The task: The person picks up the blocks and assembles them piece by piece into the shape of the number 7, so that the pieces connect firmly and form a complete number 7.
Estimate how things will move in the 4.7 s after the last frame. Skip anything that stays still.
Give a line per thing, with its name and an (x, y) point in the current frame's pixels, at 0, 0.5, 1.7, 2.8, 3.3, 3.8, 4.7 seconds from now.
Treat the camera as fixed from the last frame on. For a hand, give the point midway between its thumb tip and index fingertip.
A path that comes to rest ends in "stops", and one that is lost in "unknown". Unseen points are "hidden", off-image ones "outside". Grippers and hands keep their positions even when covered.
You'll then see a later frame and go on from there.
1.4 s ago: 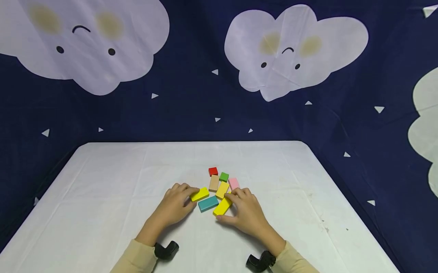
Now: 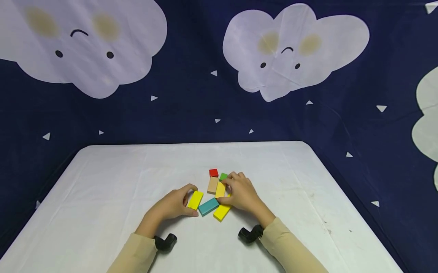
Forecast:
short bright yellow block: (196, 200) (192, 202) (193, 202) (197, 196) (237, 191) (254, 200) (251, 207)
pale yellow block: (220, 190) (224, 187) (250, 225) (248, 228) stops
left hand: (198, 203) (195, 205) (195, 205) (199, 199) (239, 193) (256, 201) (252, 207)
right hand: (219, 192) (222, 188) (247, 229) (247, 232) stops

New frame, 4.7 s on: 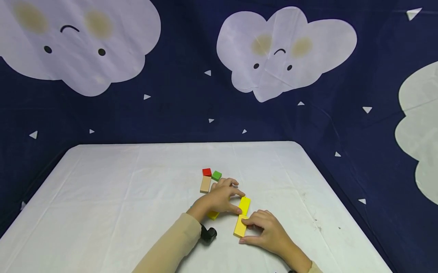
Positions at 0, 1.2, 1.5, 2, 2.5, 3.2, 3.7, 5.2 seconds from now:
teal block: (200, 207) (200, 207) (200, 207) (200, 207) (201, 206) (199, 209) (201, 209) (243, 182)
left hand: (245, 205) (247, 205) (244, 199) (217, 186) (204, 204) (203, 209) (202, 209) (246, 182)
right hand: (241, 233) (241, 233) (242, 228) (243, 217) stops

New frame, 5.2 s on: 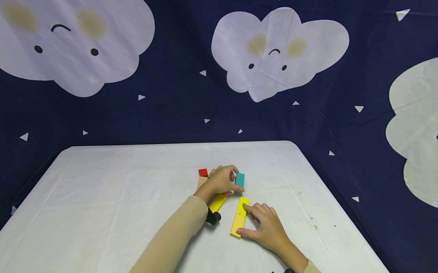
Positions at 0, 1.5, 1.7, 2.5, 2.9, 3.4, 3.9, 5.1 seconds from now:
teal block: (240, 181) (246, 190) stops
long yellow block: (217, 204) (217, 204) (217, 204) (217, 204) (217, 204) (217, 204) (208, 210) (206, 211)
left hand: (242, 182) (248, 189) (247, 189) (246, 188) (234, 181) (216, 188) (215, 210) (217, 208)
right hand: (240, 220) (239, 220) (239, 220) (239, 217) (241, 211) stops

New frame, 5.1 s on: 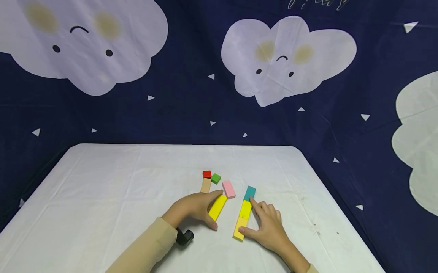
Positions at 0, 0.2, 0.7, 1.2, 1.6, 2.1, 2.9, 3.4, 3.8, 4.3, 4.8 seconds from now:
long yellow block: (218, 208) (218, 208) (218, 209) (235, 181) (241, 171) (244, 173) (246, 171) (250, 173) (253, 175) stops
left hand: (221, 210) (222, 210) (221, 212) (238, 183) (243, 172) (247, 173) (249, 172) (252, 175) (254, 178) stops

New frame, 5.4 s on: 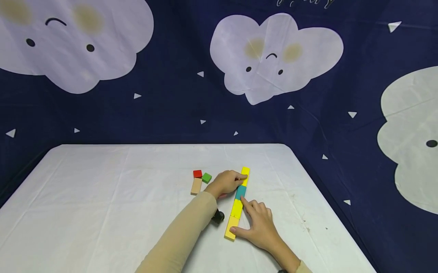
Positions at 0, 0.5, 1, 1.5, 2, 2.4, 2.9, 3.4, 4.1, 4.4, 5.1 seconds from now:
green cube: (207, 177) (207, 177) (207, 177) (207, 177) (207, 177) (207, 177) (207, 177) (207, 177) (207, 177) (206, 176) (228, 164)
left hand: (246, 180) (247, 181) (245, 179) (234, 186) (235, 219) (236, 227) (236, 235) stops
right hand: (235, 212) (235, 212) (237, 211) (239, 210) (247, 201) (244, 190) (228, 180) (216, 176) (208, 178) (208, 178) (229, 164)

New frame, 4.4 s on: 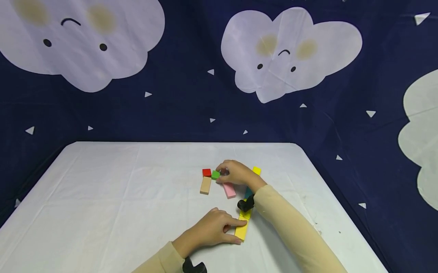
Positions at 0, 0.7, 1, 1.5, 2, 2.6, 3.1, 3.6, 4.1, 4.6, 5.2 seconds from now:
green cube: (216, 175) (238, 163) (252, 161) (260, 162) (258, 163) (257, 164) (257, 163) (257, 163) (257, 163) hidden hidden
pink block: (229, 190) (229, 190) (229, 190) (229, 190) (229, 190) (229, 190) (229, 190) (229, 190) (228, 189) (232, 175) (243, 164)
right hand: (217, 177) (238, 163) (253, 162) (262, 162) (261, 163) (260, 165) (257, 161) (231, 174) (228, 188) (234, 176) (245, 165)

